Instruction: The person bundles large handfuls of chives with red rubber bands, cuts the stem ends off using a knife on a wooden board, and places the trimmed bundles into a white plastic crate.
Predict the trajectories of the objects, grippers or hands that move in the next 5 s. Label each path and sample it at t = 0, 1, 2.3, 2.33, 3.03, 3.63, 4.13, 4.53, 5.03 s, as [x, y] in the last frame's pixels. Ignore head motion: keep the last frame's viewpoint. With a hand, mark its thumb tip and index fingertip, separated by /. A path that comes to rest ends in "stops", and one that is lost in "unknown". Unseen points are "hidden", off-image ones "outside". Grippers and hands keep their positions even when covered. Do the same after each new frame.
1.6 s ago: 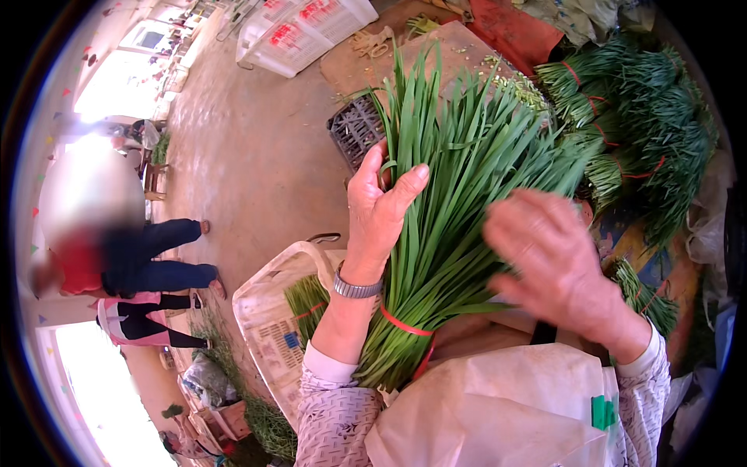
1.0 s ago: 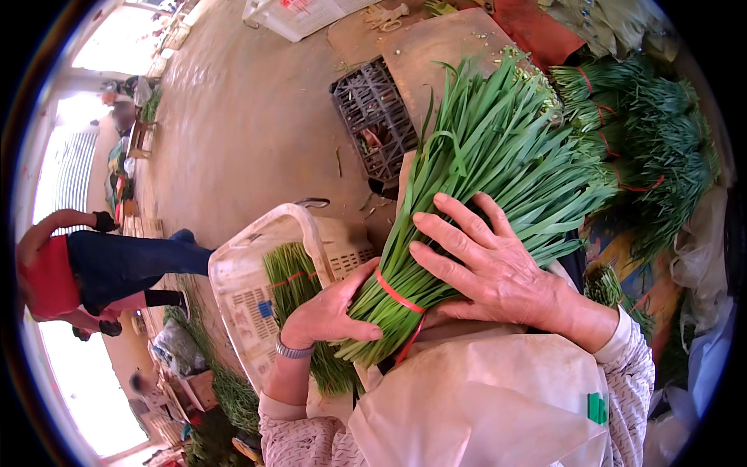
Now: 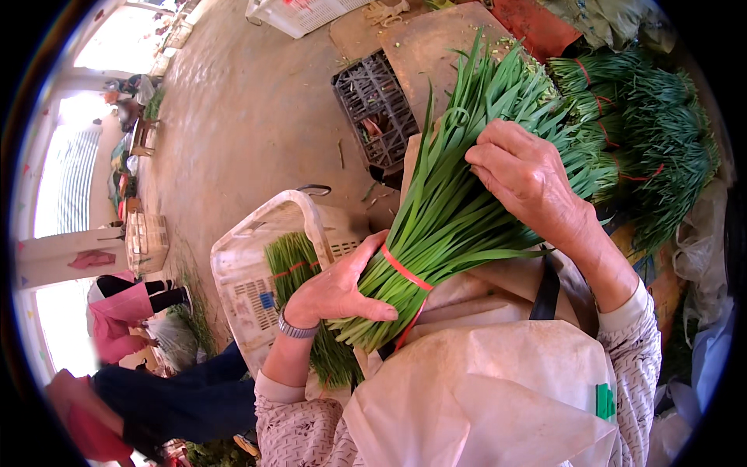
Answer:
chive bundle with red tie: [449, 216] [384, 57] [174, 289] [183, 292] [360, 259] [372, 254] [374, 249] [378, 247] [353, 237]
single chive leaf: hidden hidden hidden hidden [382, 152] [431, 120] [469, 99] [546, 87] [475, 104]
left hand: [397, 316]/[395, 233] [288, 125]/[287, 77] [146, 280]/[130, 279] [157, 279]/[139, 273] [373, 217]/[355, 186] [398, 205]/[365, 180] [387, 200]/[358, 172] [387, 192]/[364, 167] [370, 274]/[312, 195]
right hand: [484, 168]/[480, 157] [411, 107]/[395, 0] [375, 139]/[333, 112] [362, 155]/[315, 129] [389, 163]/[390, 161] [391, 177]/[398, 168] [498, 38]/[492, 41] [616, 51]/[610, 52] [426, 175]/[426, 176]

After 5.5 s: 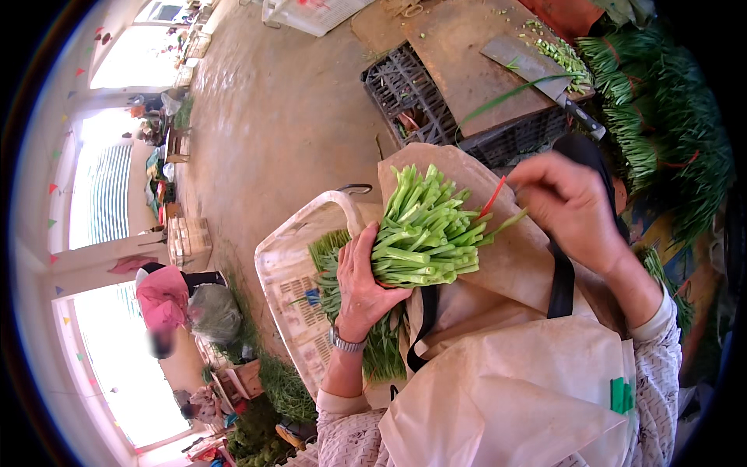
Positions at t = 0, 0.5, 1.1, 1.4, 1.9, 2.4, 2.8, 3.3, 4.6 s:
chive bundle with red tie: [403, 245] [413, 273] [407, 275] [406, 274] [409, 272] [407, 264] [405, 267] [398, 262] [409, 270]
single chive leaf: [504, 224] [591, 163] [538, 138] hidden hidden hidden hidden hidden hidden
single chive leaf: hidden hidden hidden hidden [506, 164] [568, 80] [529, 196] hidden hidden
left hand: [413, 278]/[371, 223] [407, 281]/[373, 243] [405, 279]/[373, 244] [404, 279]/[371, 244] [406, 278]/[372, 243] [420, 278]/[378, 232] [416, 283]/[376, 235] [419, 280]/[383, 225] [422, 276]/[384, 234]
right hand: [523, 191]/[516, 181] [688, 95]/[681, 80] [492, 205]/[493, 200] [462, 229]/[459, 233] [565, 112]/[561, 124] [668, 89]/[668, 100] [556, 201]/[540, 182] [452, 228]/[445, 211] [472, 207]/[473, 220]

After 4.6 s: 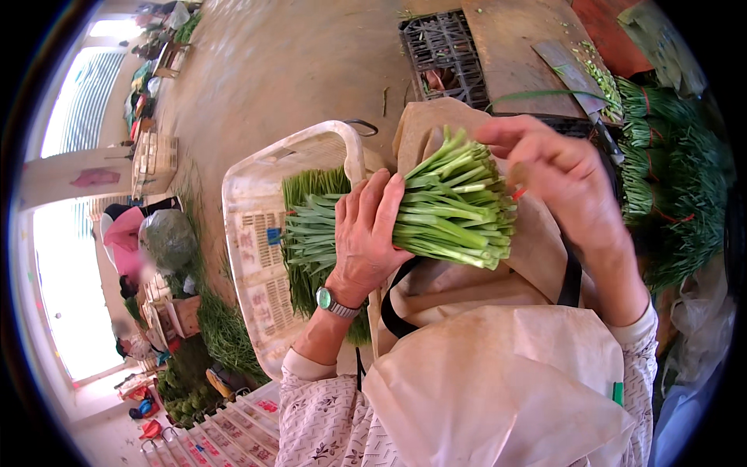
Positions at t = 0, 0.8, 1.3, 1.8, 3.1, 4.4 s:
chive bundle with red tie: [411, 222] [402, 225] [412, 222] [417, 219] [240, 264] [324, 257]
broad chive leaf: hidden hidden [464, 205] [557, 170] [532, 87] hidden
left hand: [419, 233]/[400, 173] [427, 234]/[406, 173] [424, 231]/[410, 177] [422, 232]/[395, 177] [261, 262]/[212, 241] [341, 252]/[306, 250]
right hand: [521, 170]/[519, 182] [444, 180]/[446, 174] [508, 212]/[512, 203] [663, 168]/[658, 166] [542, 140]/[536, 136] [306, 190]/[300, 193]

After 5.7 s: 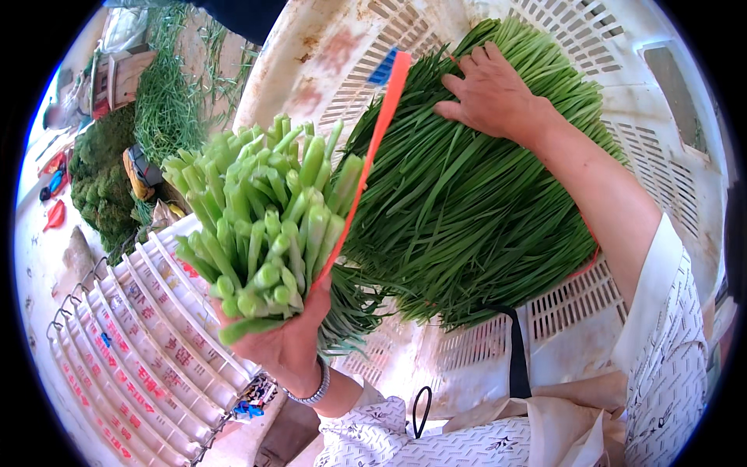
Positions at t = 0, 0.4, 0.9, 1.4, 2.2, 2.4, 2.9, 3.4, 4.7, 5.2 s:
chive bundle with red tie: [280, 245] [231, 242] [394, 83] [423, 111] [412, 107] [411, 107] [418, 92] [410, 103] stops
left hand: [325, 269]/[236, 255] [277, 263]/[192, 252] [427, 102]/outside [500, 66]/[455, 16] [497, 37]/[494, 10] [490, 44]/[491, 14] [428, 121]/[412, 78] [512, 163]/[478, 103] [389, 153]/[381, 151] [358, 181]/[359, 184]
right hand: [435, 96]/[459, 80] [426, 102]/[471, 101] [438, 124]/[455, 94] [450, 117]/[441, 75] [443, 121]/[437, 81] [444, 124]/[440, 86] [459, 134]/[474, 101] [486, 112]/[476, 84] unknown

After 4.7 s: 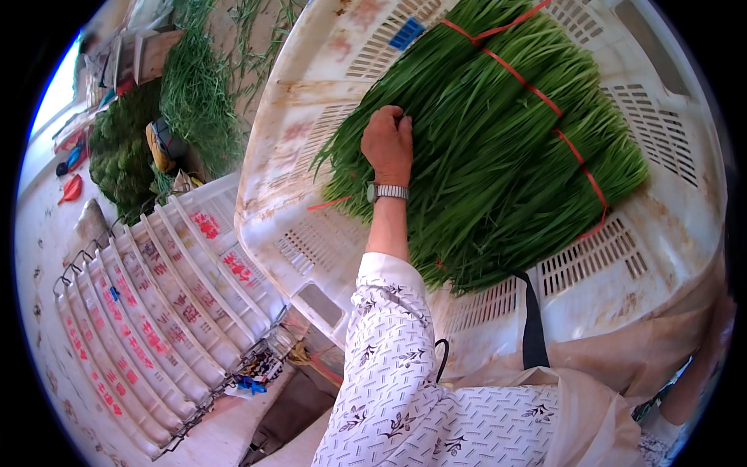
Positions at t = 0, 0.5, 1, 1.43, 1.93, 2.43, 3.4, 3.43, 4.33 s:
left hand: [405, 116]/[398, 114] [375, 134]/[376, 138] [356, 130]/[363, 112] [532, 38]/outside [481, 27]/outside outside unknown

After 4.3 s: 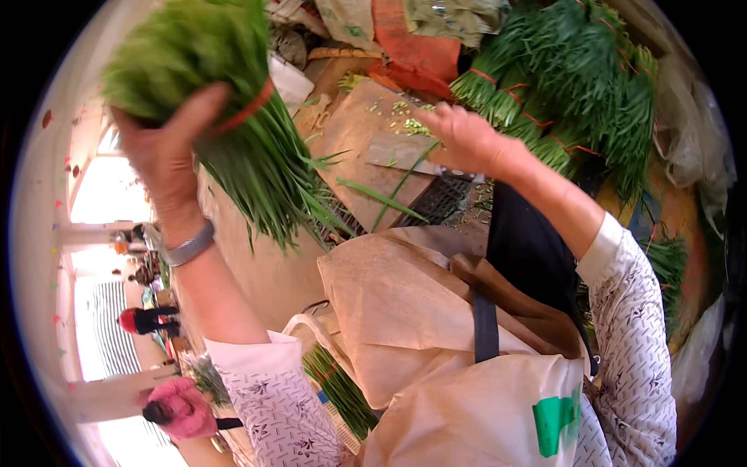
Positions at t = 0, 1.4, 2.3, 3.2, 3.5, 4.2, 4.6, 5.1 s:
chive bundle with red tie: [233, 117] [352, 196] [351, 191] [357, 189] [359, 196] [356, 200] [348, 198] [351, 204]
steel cleaver: [411, 155] [492, 110] [408, 129] [391, 122] [375, 116] [396, 119] [394, 126] [394, 126]
left hand: [219, 81]/[169, 50] [403, 174]/[370, 136] [400, 175]/[376, 149] [392, 183]/[374, 156] [398, 178]/[379, 151] [388, 192]/[355, 146] [385, 191]/[355, 153] [393, 187]/[362, 145]
right hand: [431, 157]/[413, 113] [522, 141]/[531, 143] [448, 153]/[456, 153] [427, 146]/[434, 146] [412, 135]/[418, 137] [439, 146]/[434, 137] [396, 164]/[401, 168] [405, 147]/[409, 155]

